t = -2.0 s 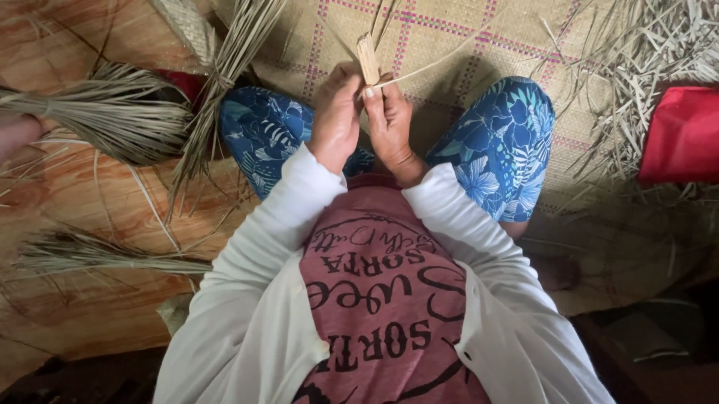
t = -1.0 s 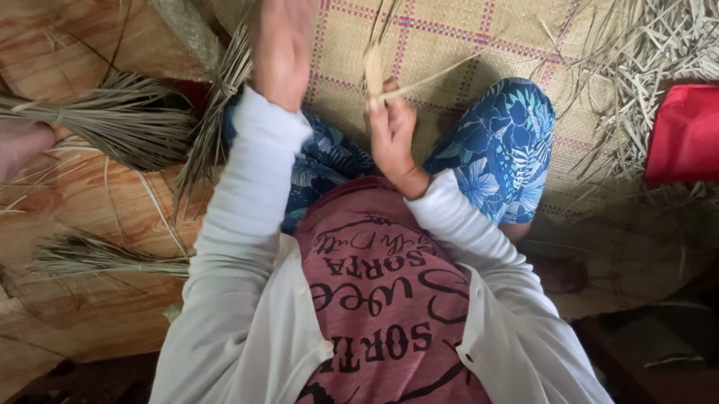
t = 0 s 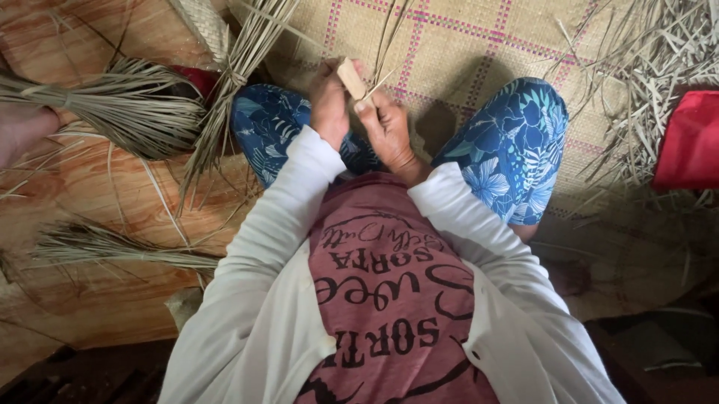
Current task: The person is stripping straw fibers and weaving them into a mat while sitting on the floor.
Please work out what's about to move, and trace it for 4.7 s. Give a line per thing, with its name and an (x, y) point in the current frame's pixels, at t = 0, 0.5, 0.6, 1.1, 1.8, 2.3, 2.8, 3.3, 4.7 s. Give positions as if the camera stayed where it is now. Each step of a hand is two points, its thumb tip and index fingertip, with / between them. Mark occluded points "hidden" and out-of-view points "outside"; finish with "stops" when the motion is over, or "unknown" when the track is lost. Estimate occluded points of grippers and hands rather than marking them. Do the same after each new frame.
flat bamboo scraper: (356, 88) (384, 60) (397, 56) (382, 59) (426, 65) (636, 66) (366, 73) (426, 22) (366, 76)
thin straw strip: (366, 94) (346, 68) (320, 38) (378, 76) (375, 66) (348, 5) (370, 78) (397, 53) (359, 74)
left hand: (350, 67)/(344, 67) (323, 67)/(333, 63) (335, 70)/(337, 65) (373, 79)/(377, 75) (332, 54)/(333, 56) (306, 56)/(313, 51) (356, 85)/(368, 78) (356, 97)/(361, 98) (346, 98)/(353, 95)
right hand: (362, 108)/(359, 109) (385, 94)/(378, 91) (397, 81)/(388, 79) (389, 82)/(387, 96) (428, 77)/(417, 99) (631, 86)/(606, 53) (380, 100)/(372, 61) (429, 43)/(436, 7) (376, 100)/(367, 67)

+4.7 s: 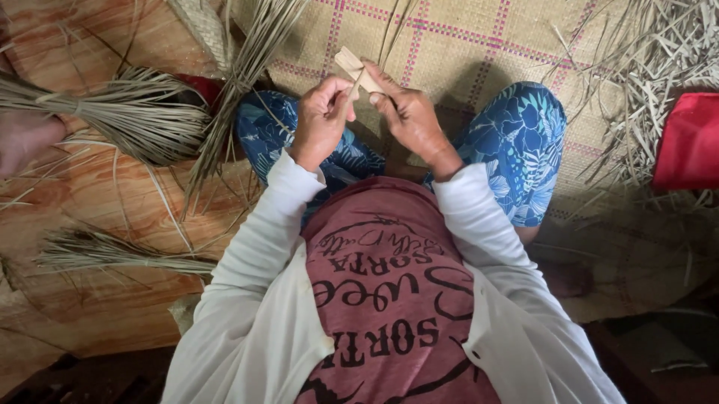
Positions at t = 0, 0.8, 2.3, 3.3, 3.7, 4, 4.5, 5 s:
flat bamboo scraper: (366, 79) (411, 41) (592, 29) (618, 32) (439, 66) (352, 82) (350, 79) (346, 95)
thin straw strip: (359, 76) (388, 72) (455, 61) (455, 63) (445, 17) (439, 38) (442, 49) (427, 42)
left hand: (347, 100)/(354, 97) (340, 134)/(347, 134) (331, 104)/(337, 111) (323, 93)/(326, 102) (315, 89)/(325, 88) (340, 96)/(345, 99) (344, 92)/(347, 87) (336, 79)/(342, 83)
right hand: (376, 102)/(367, 70) (420, 64)/(425, 31) (570, 15)/(562, 13) (609, 14)/(592, 22) (450, 109)/(436, 91) (355, 92)/(352, 103) (351, 94)/(348, 108) (351, 113)/(345, 106)

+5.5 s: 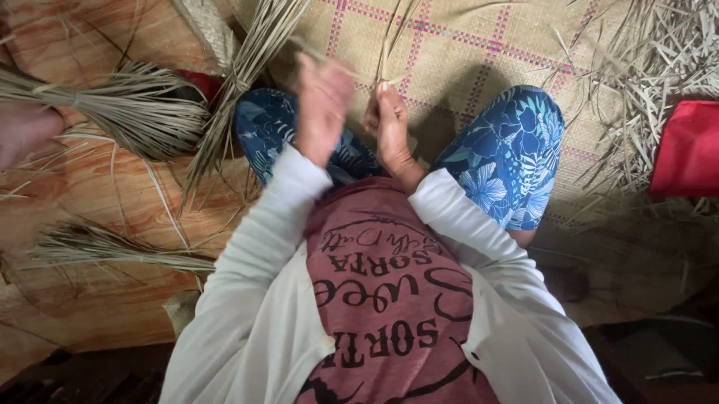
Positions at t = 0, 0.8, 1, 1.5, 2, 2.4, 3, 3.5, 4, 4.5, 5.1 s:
flat bamboo scraper: (381, 79) (382, 90) (382, 84) (372, 78) (374, 91) (380, 79) (372, 88) (375, 84) (364, 90) (370, 81) (413, 76)
thin straw strip: (416, 65) (423, 63) (417, 71) (424, 75) (379, 102) (391, 90) (361, 92) (338, 83) (317, 76) (305, 67) (367, 87)
left hand: (303, 64)/(336, 51) (305, 48)/(309, 51) (299, 47)/(316, 50) (340, 72)/(359, 76) (299, 50)/(297, 64) (327, 72)/(352, 79) (348, 81)/(340, 79) (329, 77)/(341, 83) (344, 88)/(338, 81) (337, 93)/(342, 80) (319, 75)/(323, 77)
right hand: (383, 91)/(375, 105) (387, 96)/(377, 119) (385, 91)/(377, 111) (372, 91)/(366, 110) (374, 108)/(369, 124) (379, 96)/(374, 111) (371, 99)/(367, 119) (375, 96)/(372, 118) (365, 103)/(363, 122) (372, 100)/(365, 101) (426, 81)/(415, 100)

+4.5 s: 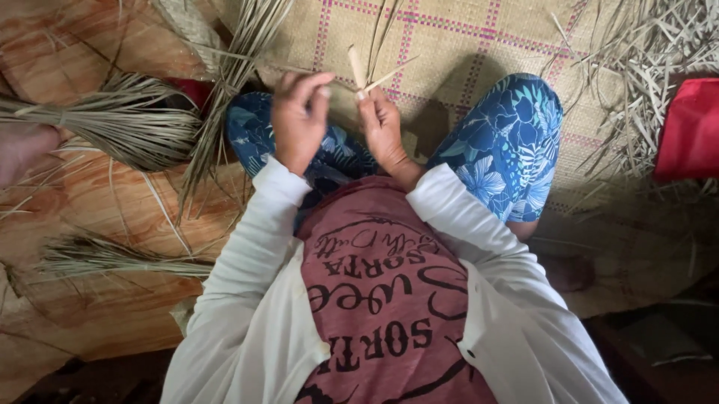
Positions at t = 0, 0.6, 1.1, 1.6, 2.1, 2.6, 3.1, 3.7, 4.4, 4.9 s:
flat bamboo scraper: (359, 79) (401, 73) (408, 77) (585, 54) (426, 69) (647, 11) (499, 45) (357, 77) (401, 98) (390, 69)
thin straw strip: (292, 67) (355, 85) (387, 65) (427, 49) (402, 74) (466, 60) (410, 36) (397, 79) (408, 84) (473, 35)
left hand: (326, 93)/(330, 79) (307, 75)/(311, 77) (349, 96)/(356, 86) (289, 70)/(294, 71) (378, 96)/(380, 100) (317, 106)/(321, 108) (338, 92)/(341, 94) (355, 92)/(352, 90) (232, 43)/(245, 59) (365, 83)/(377, 76)
right hand: (363, 97)/(355, 99) (415, 77)/(404, 97) (383, 84)/(380, 80) (557, 38)/(540, 55) (402, 73)/(393, 66) outside/(612, 2) (379, 109)/(371, 99) (358, 94)/(361, 106) (410, 86)/(395, 110) (388, 82)/(373, 85)

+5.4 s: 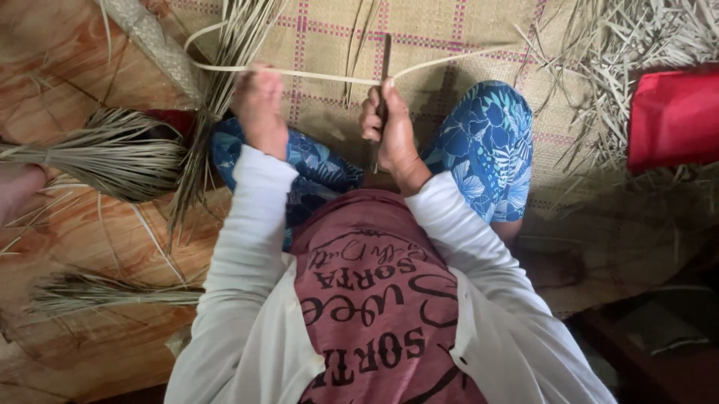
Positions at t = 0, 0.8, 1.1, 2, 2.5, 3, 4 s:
flat bamboo scraper: (382, 99) (486, 90) (518, 83) (492, 46) (352, 87) (323, 81) (354, 89)
thin straw strip: (337, 79) (252, 51) (183, 9) (399, 58) (361, 72) (373, 75) (379, 88)
left hand: (265, 71)/(264, 84) (97, 38)/(107, 41) (126, 35)/(141, 27) (272, 89)/(276, 80) (308, 80)/(299, 71) (311, 94)/(314, 95) (330, 100)/(335, 97)
right hand: (394, 81)/(379, 104) (516, 76)/(491, 87) (531, 68)/(505, 77) (463, 37)/(459, 37) (349, 98)/(354, 98) (334, 87)/(332, 104) (355, 89)/(356, 109)

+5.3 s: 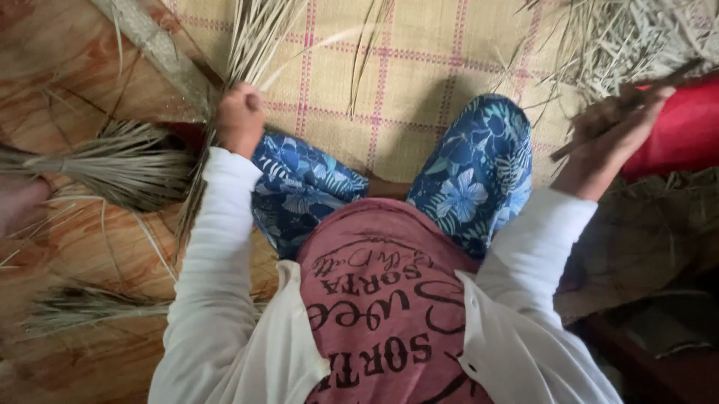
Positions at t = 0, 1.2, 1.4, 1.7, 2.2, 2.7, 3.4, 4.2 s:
flat bamboo scraper: (625, 108) (696, 112) (603, 103) (501, 92) (388, 80) (402, 100) (375, 110) (305, 14)
thin straw strip: (354, 30) (501, 101) (539, 98) outside (375, 6) (346, 27) stops
left hand: (253, 94)/(261, 98) (338, 111)/(343, 105) (340, 100)/(346, 97) (340, 83)/(343, 83) (346, 93)/(343, 92) (238, 104)/(238, 99) (245, 89)/(241, 82) (247, 105)/(245, 97)
right hand: (661, 83)/(627, 96) outside/(702, 88) unknown

